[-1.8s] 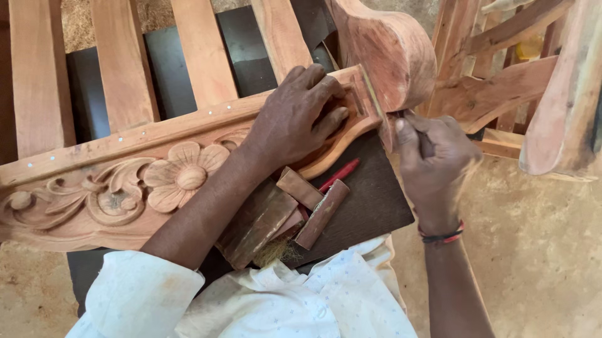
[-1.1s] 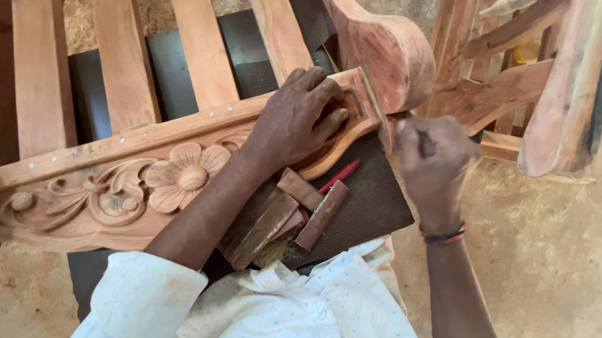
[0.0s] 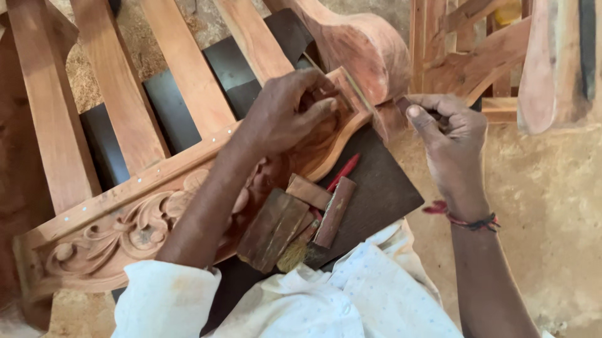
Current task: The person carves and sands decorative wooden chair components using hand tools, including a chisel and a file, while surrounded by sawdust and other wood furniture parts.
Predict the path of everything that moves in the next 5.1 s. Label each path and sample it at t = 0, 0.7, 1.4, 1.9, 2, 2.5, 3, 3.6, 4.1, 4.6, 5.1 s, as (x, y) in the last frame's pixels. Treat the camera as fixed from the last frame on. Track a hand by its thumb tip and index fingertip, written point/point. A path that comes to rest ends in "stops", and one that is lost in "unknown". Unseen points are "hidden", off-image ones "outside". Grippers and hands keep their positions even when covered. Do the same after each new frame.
narrow sanding stick: (395, 105) (386, 131) (375, 160) (375, 160) (375, 160) (375, 160) (375, 160) (375, 160) (374, 156) (373, 151) (372, 146)
wide flat sandpaper block: (334, 212) (343, 210) (419, 113) (390, 116) (405, 110) (412, 108) (429, 125) (422, 126) (388, 112) (379, 116) (385, 117)
left hand: (334, 103)/(329, 92) (314, 94)/(312, 87) (313, 100)/(313, 86) (316, 99)/(314, 91) (318, 107)/(317, 96) (319, 108)/(320, 98) (321, 106)/(318, 95) (319, 103)/(316, 95) (337, 110)/(337, 106) (372, 155)/(385, 143) (348, 153)/(350, 152)
right hand: (412, 108)/(411, 99) (343, 225)/(330, 209) (442, 80)/(448, 83) (420, 84)/(428, 83) (427, 83)/(435, 82) (427, 79)/(437, 74) (446, 126)/(451, 117) (424, 119)/(438, 101) (389, 121)/(383, 108) (390, 119)/(384, 104) (395, 132)/(394, 110)

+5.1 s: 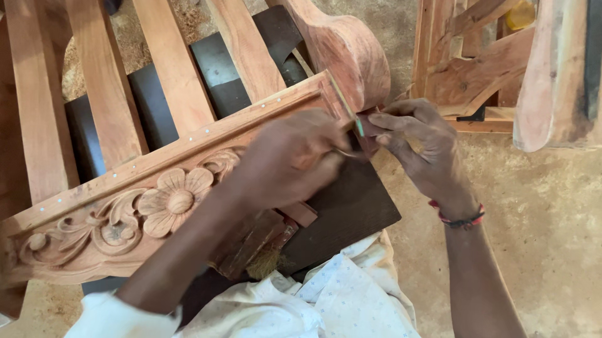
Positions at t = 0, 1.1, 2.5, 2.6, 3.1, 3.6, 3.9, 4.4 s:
narrow sanding stick: (352, 154) (287, 179) stops
wide flat sandpaper block: (374, 123) (378, 128) (373, 134) (387, 128) (400, 136) (393, 139) (390, 141) (382, 144)
left hand: (327, 161)/(330, 160) (335, 133)/(327, 100) (335, 135)/(327, 104) (333, 137)/(327, 106) (344, 138)/(341, 99) (348, 138)/(343, 100) stops
right hand: (380, 139)/(378, 117) (373, 131)/(381, 116) (365, 129)/(369, 123) (370, 126)/(374, 118) (377, 126)/(387, 121) (373, 131)/(383, 119) (375, 133)/(385, 125) (362, 136)/(379, 132)

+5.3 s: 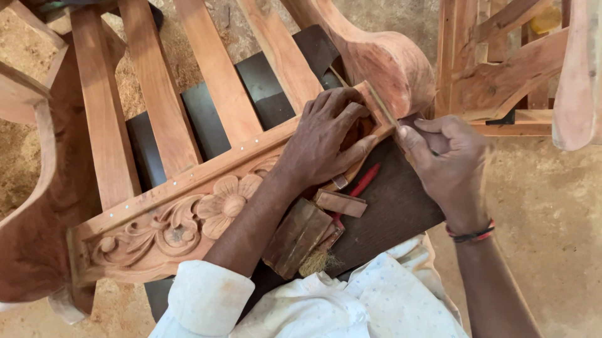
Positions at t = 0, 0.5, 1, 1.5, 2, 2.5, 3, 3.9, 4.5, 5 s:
wide flat sandpaper block: (425, 137) (424, 137) (411, 144) (410, 145) (411, 170) (399, 155) (417, 162) (424, 161) (418, 161) (443, 150)
left hand: (373, 143)/(365, 115) (375, 143)/(367, 116) (368, 133)/(363, 99) (310, 172)/(291, 136) (178, 127)/(154, 101) (157, 142)/(132, 124) (152, 175)/(118, 157) (376, 130)/(346, 26) (383, 168)/(365, 100) (381, 165)/(366, 100)
right hand: (401, 135)/(411, 130) (399, 139)/(405, 135) (389, 146)/(398, 136) (392, 143)/(400, 136) (394, 163)/(399, 148) (384, 154)/(389, 141) (394, 161)/(399, 150) (410, 155)/(417, 143) (401, 161)/(409, 144) (424, 147)/(432, 133)

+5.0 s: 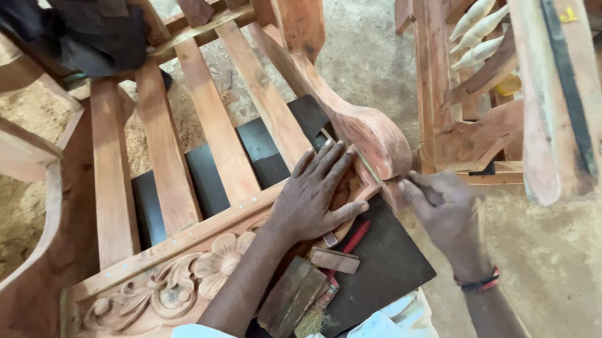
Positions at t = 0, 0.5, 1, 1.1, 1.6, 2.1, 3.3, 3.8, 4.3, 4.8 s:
wide flat sandpaper block: (421, 191) (404, 203) (401, 196) (407, 206) (410, 210) (405, 204) (403, 199) (415, 211) (406, 207) (401, 203)
left hand: (365, 207)/(348, 148) (361, 208)/(348, 149) (362, 206)/(353, 150) (366, 207)/(357, 151) (369, 212)/(359, 155) (367, 211)/(358, 154) (367, 211)/(359, 154) (373, 212)/(363, 154) stops
right hand: (404, 188)/(410, 175) (401, 204)/(402, 185) (401, 209)/(399, 195) (401, 201)/(396, 184) (405, 208)/(400, 190) (403, 205)/(403, 191) (403, 198)/(403, 184) (408, 203)/(407, 189) (400, 200)/(398, 185) (395, 199)/(393, 184)

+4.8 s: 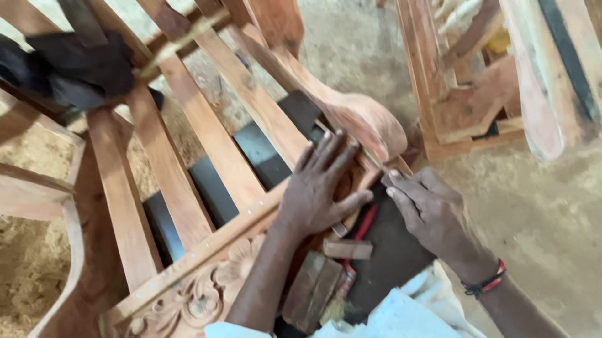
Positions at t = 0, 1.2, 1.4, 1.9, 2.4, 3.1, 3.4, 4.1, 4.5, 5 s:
wide flat sandpaper block: (397, 186) (408, 173) (400, 175) (408, 170) (404, 167) (399, 171) (381, 176) (382, 183) (402, 172) (413, 165)
right hand: (390, 183)/(386, 169) (391, 176)/(392, 163) (392, 176)/(391, 159) (393, 173)/(395, 161) (398, 167)/(401, 152) (394, 172)/(395, 156) (381, 185)/(380, 169) (379, 188)/(377, 172) (400, 169)/(402, 155) (404, 167)/(405, 152)

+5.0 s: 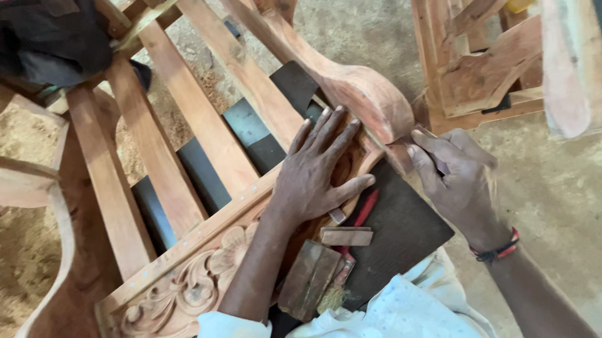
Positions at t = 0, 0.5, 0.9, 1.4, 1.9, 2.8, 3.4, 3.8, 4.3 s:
wide flat sandpaper block: (421, 150) (428, 150) (423, 149) (417, 150) (416, 151) (419, 149) (414, 149) (424, 124) (430, 144)
right hand: (411, 152)/(413, 135) (412, 152)/(416, 136) (410, 149)/(410, 141) (410, 150)/(412, 150) (403, 147)/(404, 149) (407, 145)/(412, 152) (405, 147)/(408, 156) (430, 120)/(425, 121) (415, 146)/(415, 145)

